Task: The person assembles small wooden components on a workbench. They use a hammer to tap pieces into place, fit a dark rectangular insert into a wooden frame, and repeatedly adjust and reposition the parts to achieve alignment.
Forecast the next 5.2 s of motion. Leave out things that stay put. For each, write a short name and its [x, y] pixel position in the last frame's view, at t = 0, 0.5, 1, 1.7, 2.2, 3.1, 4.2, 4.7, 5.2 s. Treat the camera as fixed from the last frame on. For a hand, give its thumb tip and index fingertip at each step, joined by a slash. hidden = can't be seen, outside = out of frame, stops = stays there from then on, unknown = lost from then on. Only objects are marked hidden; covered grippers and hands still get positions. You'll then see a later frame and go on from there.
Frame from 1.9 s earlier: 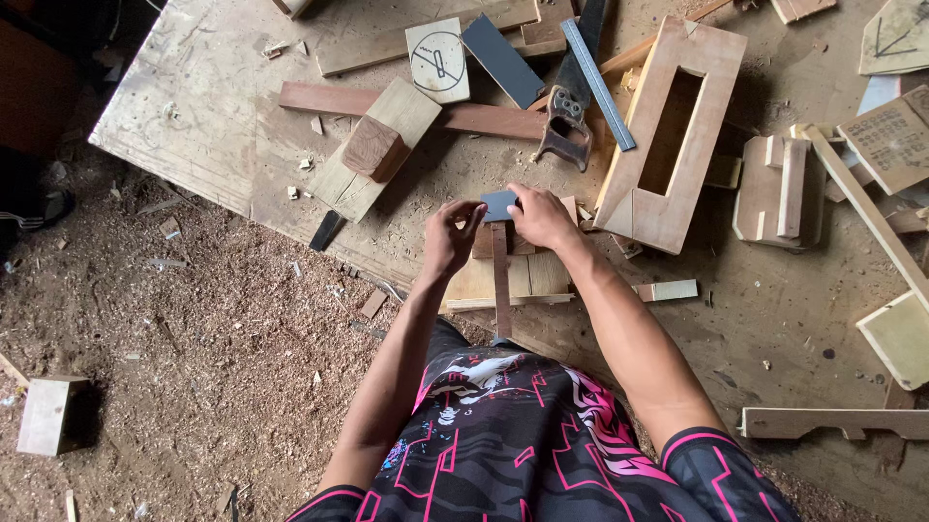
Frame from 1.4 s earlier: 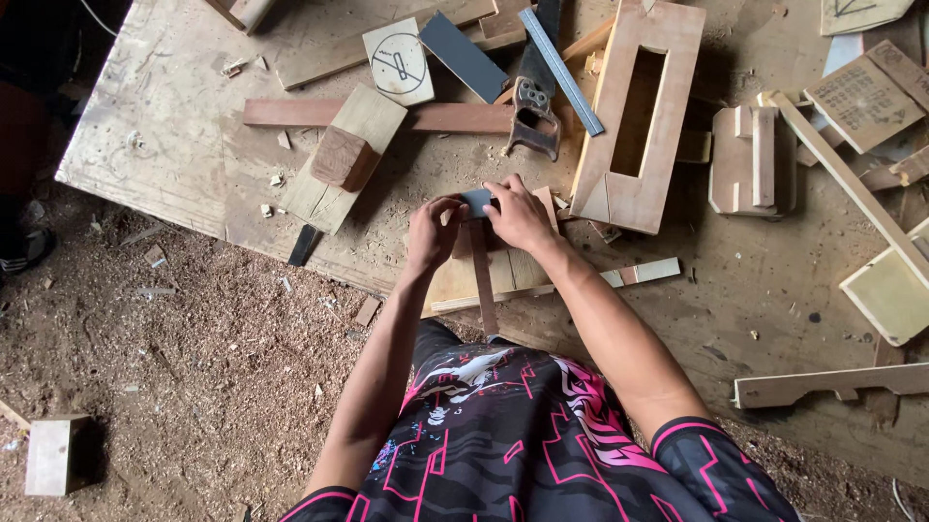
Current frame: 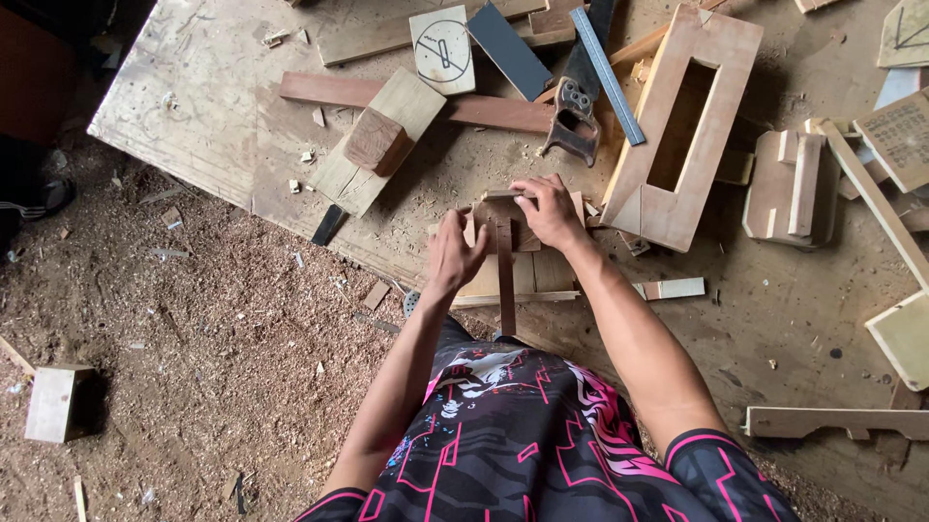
small dark square tile: [502, 194] [503, 196] [508, 198] [688, 226] [758, 289] stops
wooden jig with block and reddish strip: [508, 254] [508, 254] [508, 254] [508, 254] [517, 261] [512, 258] [531, 250] [484, 286] [464, 315]
left hand: [482, 230]/[466, 219] [488, 202]/[484, 192] [486, 204]/[487, 194] [460, 241]/[449, 249] [538, 243]/[488, 228] [544, 235]/[500, 205] [507, 255]/[497, 237] [447, 251]/[435, 245] [430, 295]/[416, 301]
right hand: [518, 200]/[514, 191] [513, 203]/[514, 188] [520, 217]/[526, 190] [711, 234]/[712, 234] [655, 308]/[658, 288] [553, 280]/[559, 266] [609, 246]/[593, 223] [550, 291]/[542, 273] [514, 322]/[508, 304]

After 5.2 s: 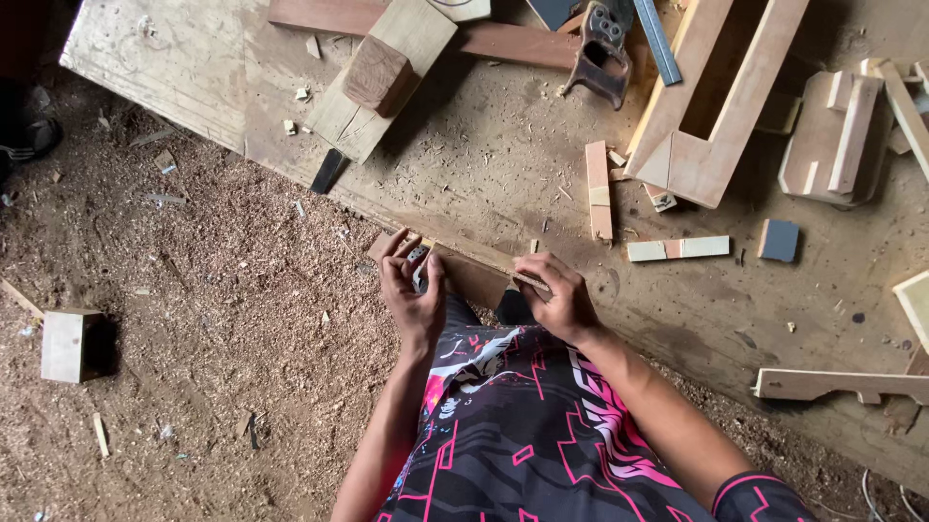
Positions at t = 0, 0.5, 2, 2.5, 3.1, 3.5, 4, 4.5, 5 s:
wooden jig with block and reddish strip: [470, 276] [469, 273] [475, 262] [479, 254] [442, 258] [471, 256] [473, 252] [469, 246] [460, 249]
wide dark rectangular panel: [553, 9] [553, 9] outside [489, 39] [472, 299] [469, 296] [478, 280] [442, 313] [461, 276]
left hand: [434, 255]/[419, 263] [410, 280]/[419, 280] [461, 232]/[455, 221] [435, 201]/[449, 196] [414, 200]/[429, 196] [449, 200]/[444, 193] [448, 203]/[446, 173] [449, 193]/[447, 167] [451, 193]/[453, 180]
right hand: [522, 282]/[517, 265] [521, 282]/[517, 263] [512, 28]/outside [522, 123]/[532, 62] [514, 325]/[510, 275] [460, 299]/[506, 253] [495, 316]/[485, 262] [486, 323]/[445, 307] [494, 299]/[463, 271]

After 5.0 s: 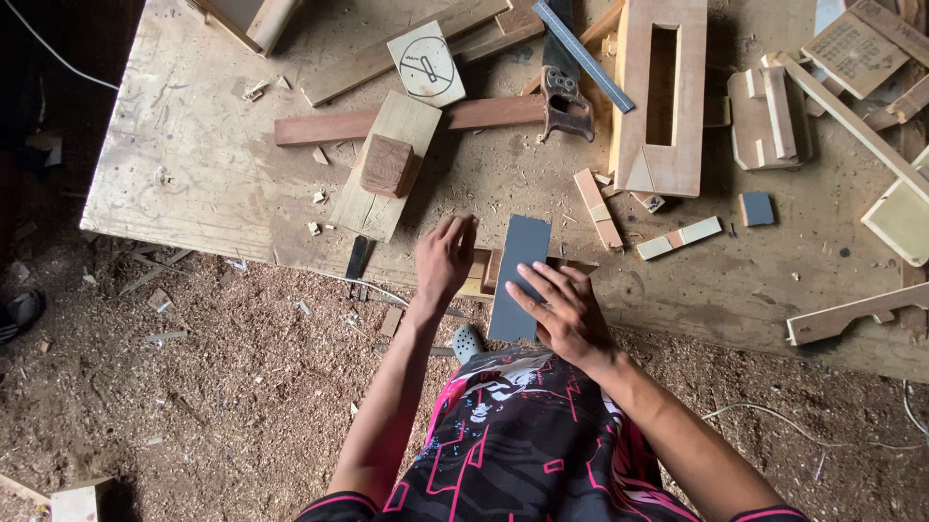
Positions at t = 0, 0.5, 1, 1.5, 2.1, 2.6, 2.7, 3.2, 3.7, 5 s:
wooden jig with block and reddish strip: [495, 271] [504, 261] [518, 262] [545, 255] [568, 261] [530, 288] [526, 287] [501, 246] [538, 238] [538, 238]
wide dark rectangular panel: [520, 278] [526, 284] [527, 294] [533, 287] [532, 290] [503, 320] [497, 316] [511, 204] [545, 174] [545, 174]
left hand: [475, 226]/[474, 215] [502, 234]/[503, 227] [520, 249]/[520, 241] [531, 259]/[541, 248] [519, 262]/[525, 254] [482, 287]/[485, 274] [477, 278]/[479, 270] [490, 170]/[488, 169] [570, 219]/[570, 219] [814, 302]/[802, 322]
right hand: [538, 305]/[509, 284] [536, 307]/[524, 292] [540, 314]/[524, 301] [543, 312]/[528, 293] [669, 307]/[677, 286] [748, 319]/[761, 305] [710, 307]/[711, 303] [521, 268]/[538, 228] [616, 281]/[626, 266] outside

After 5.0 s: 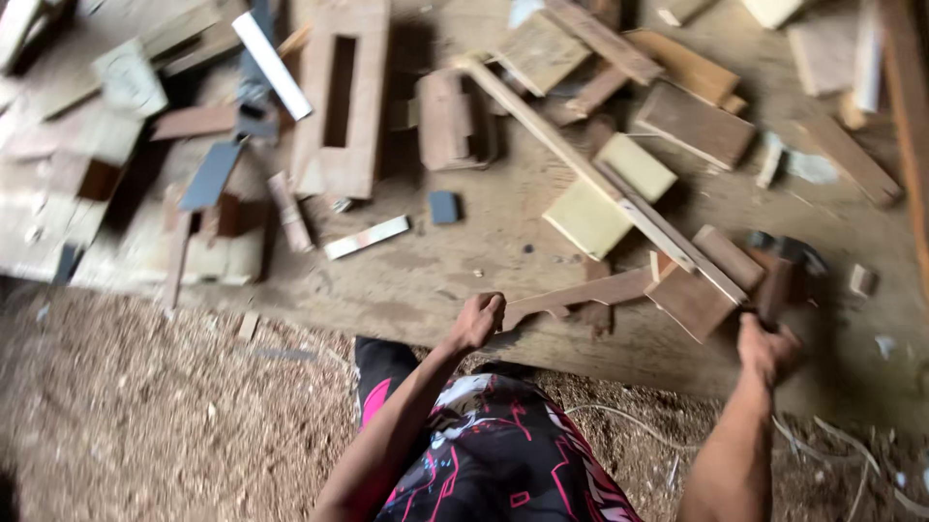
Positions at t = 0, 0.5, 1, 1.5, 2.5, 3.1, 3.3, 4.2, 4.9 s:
wooden jig with block and reddish strip: [203, 235] [203, 235] [203, 235] [215, 257] [156, 236] [172, 234] stops
wide dark rectangular panel: [211, 175] [211, 175] [211, 175] [200, 196] [248, 245] [306, 201] stops
claw hammer: [772, 297] [686, 270] [256, 245] [157, 206] [210, 257] [292, 165] [283, 57] outside [173, 92]
left hand: [501, 297]/[498, 317] [399, 250]/[390, 269] [195, 223]/[171, 214] [210, 256]/[212, 215] [181, 215]/[183, 232] [279, 164]/[285, 172] [317, 68]/[317, 90] outside [250, 178]/[246, 204]
right hand: [746, 309]/[766, 324] [686, 287]/[691, 302] [335, 259]/[358, 271] [232, 217]/[245, 222] [305, 281]/[320, 286] [378, 211]/[392, 230] [361, 135]/[374, 151] [393, 42]/[397, 66] [277, 174]/[283, 186]

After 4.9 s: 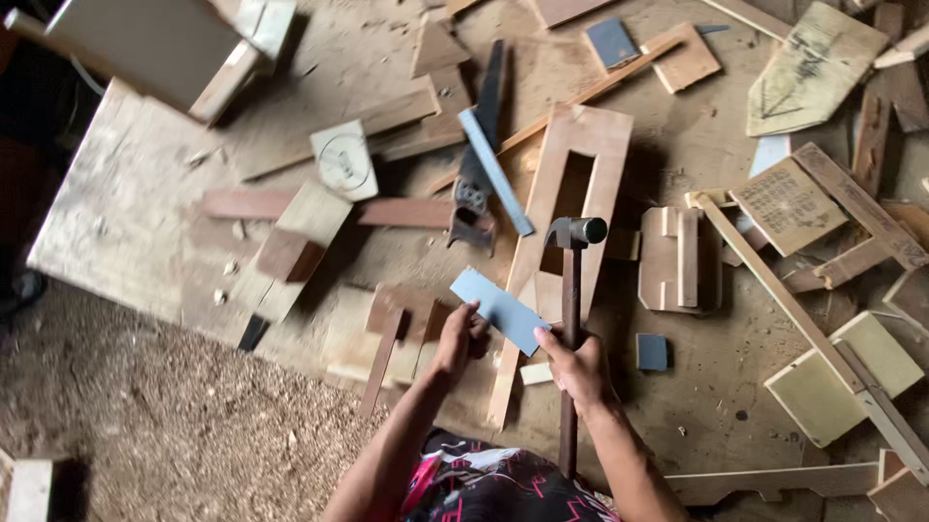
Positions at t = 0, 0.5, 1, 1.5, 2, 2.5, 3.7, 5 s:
wooden jig with block and reddish strip: [390, 336] [390, 336] [383, 339] [352, 288] [358, 363] [377, 347] [343, 313] [343, 313]
narrow dark rectangular panel: [498, 310] [439, 345] [411, 363] [354, 354] [334, 391] [348, 386] [459, 379] [436, 361]
claw hammer: [572, 322] [507, 371] [476, 402] [436, 405] [416, 433] [426, 428] [533, 429] [512, 424]
left hand: [471, 303]/[466, 333] [364, 334]/[369, 331] [376, 333]/[386, 269] [359, 301]/[346, 254] [358, 365]/[348, 331] [365, 354]/[366, 295] [464, 411]/[472, 404] [434, 390]/[441, 379]
right hand: [541, 336]/[541, 347] [480, 365]/[495, 387] [452, 390]/[467, 411] [410, 393]/[423, 428] [391, 422]/[404, 445] [399, 417]/[412, 441] [513, 427]/[522, 430] [504, 442]/[518, 436]

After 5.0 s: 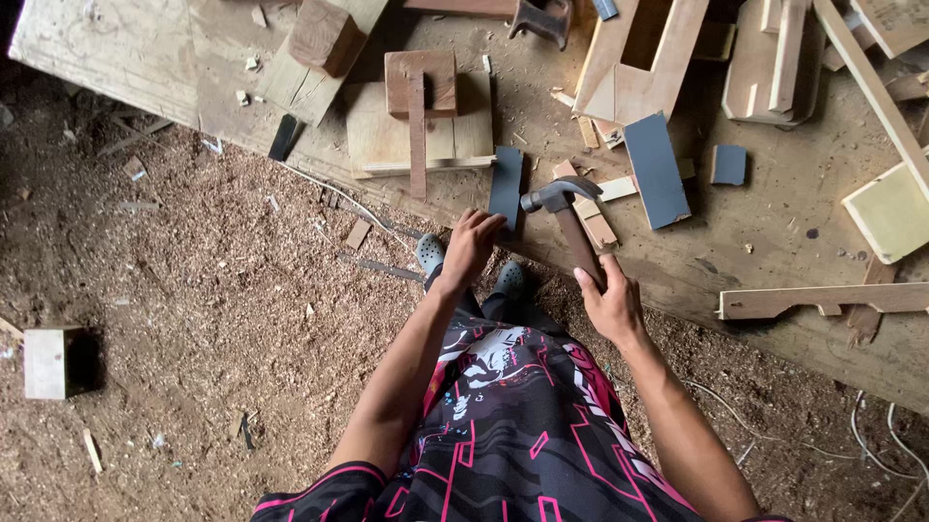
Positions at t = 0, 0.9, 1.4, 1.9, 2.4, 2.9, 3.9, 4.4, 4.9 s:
left hand: [494, 228]/[501, 216] [491, 234]/[504, 207] [496, 233]/[506, 209] [496, 233]/[508, 212] [495, 230]/[499, 204] [383, 273]/[383, 279] [396, 291]/[396, 299] [423, 261]/[416, 272] [525, 226]/[489, 224]
right hand: [577, 270]/[587, 268] [570, 271]/[582, 267] [570, 271]/[578, 271] [572, 272]/[583, 269] [572, 274]/[581, 275] [569, 266]/[581, 268] [580, 266]/[593, 265] [568, 257]/[578, 263] [583, 278]/[592, 290]

